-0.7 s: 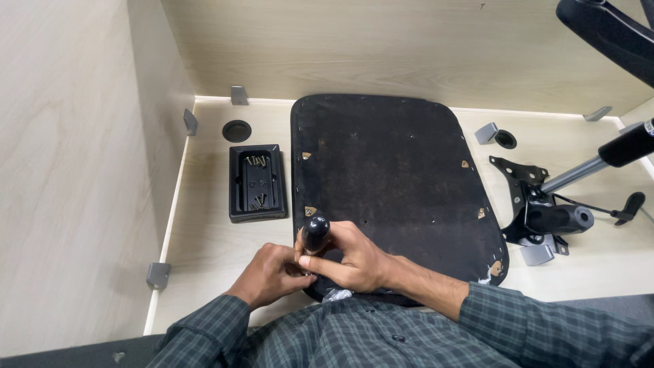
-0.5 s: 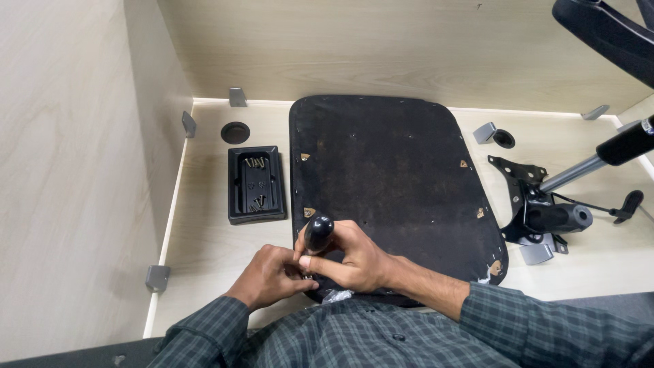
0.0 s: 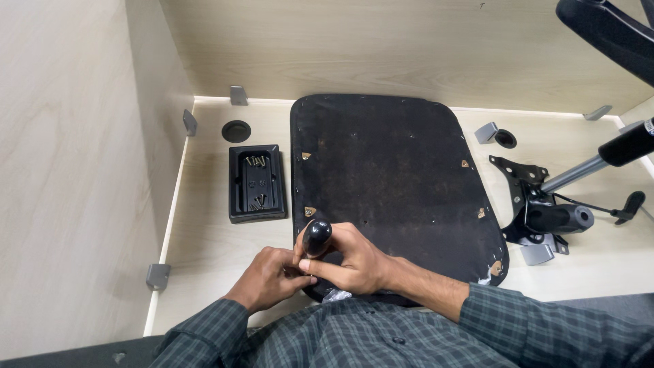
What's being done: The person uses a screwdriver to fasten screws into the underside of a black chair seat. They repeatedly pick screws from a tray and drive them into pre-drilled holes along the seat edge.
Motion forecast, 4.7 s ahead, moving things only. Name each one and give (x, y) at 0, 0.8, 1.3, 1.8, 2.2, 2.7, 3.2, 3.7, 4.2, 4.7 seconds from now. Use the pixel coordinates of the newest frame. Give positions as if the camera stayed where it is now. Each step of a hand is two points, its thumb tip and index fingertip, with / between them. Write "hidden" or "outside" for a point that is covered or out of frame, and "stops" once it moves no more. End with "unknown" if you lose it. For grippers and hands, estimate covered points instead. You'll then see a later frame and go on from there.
black-handled screwdriver: (317, 238) (313, 239) (304, 245) (292, 245) (319, 254) (305, 267) (306, 274) (295, 278) (290, 260) (305, 245)
right hand: (305, 265)/(302, 262) (302, 265)/(303, 264) (300, 274)/(302, 258) (300, 274)/(291, 260) (300, 284)/(294, 262) (294, 284)/(310, 264) (297, 291)/(305, 272) (305, 288)/(299, 272) (294, 285)/(295, 271) (304, 270)/(292, 257)

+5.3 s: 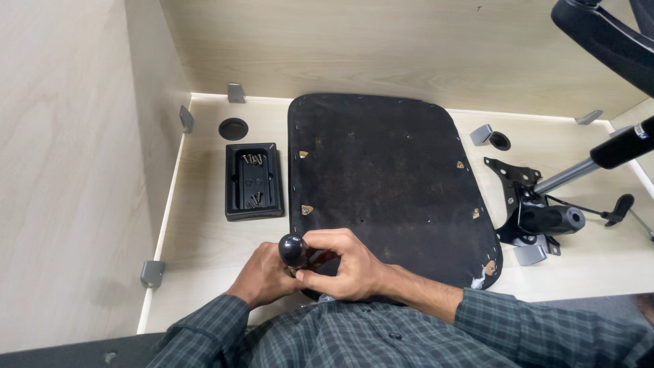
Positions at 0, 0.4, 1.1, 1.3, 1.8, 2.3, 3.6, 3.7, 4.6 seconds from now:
black-handled screwdriver: (292, 250) (314, 253) (299, 248) (290, 251) (310, 236) (303, 257) (302, 240) stops
right hand: (299, 278)/(297, 266) (291, 276)/(301, 255) (295, 277)/(294, 263) (297, 276)/(292, 259) (308, 264)/(293, 245) (297, 277)/(294, 262) (308, 271)/(323, 262) stops

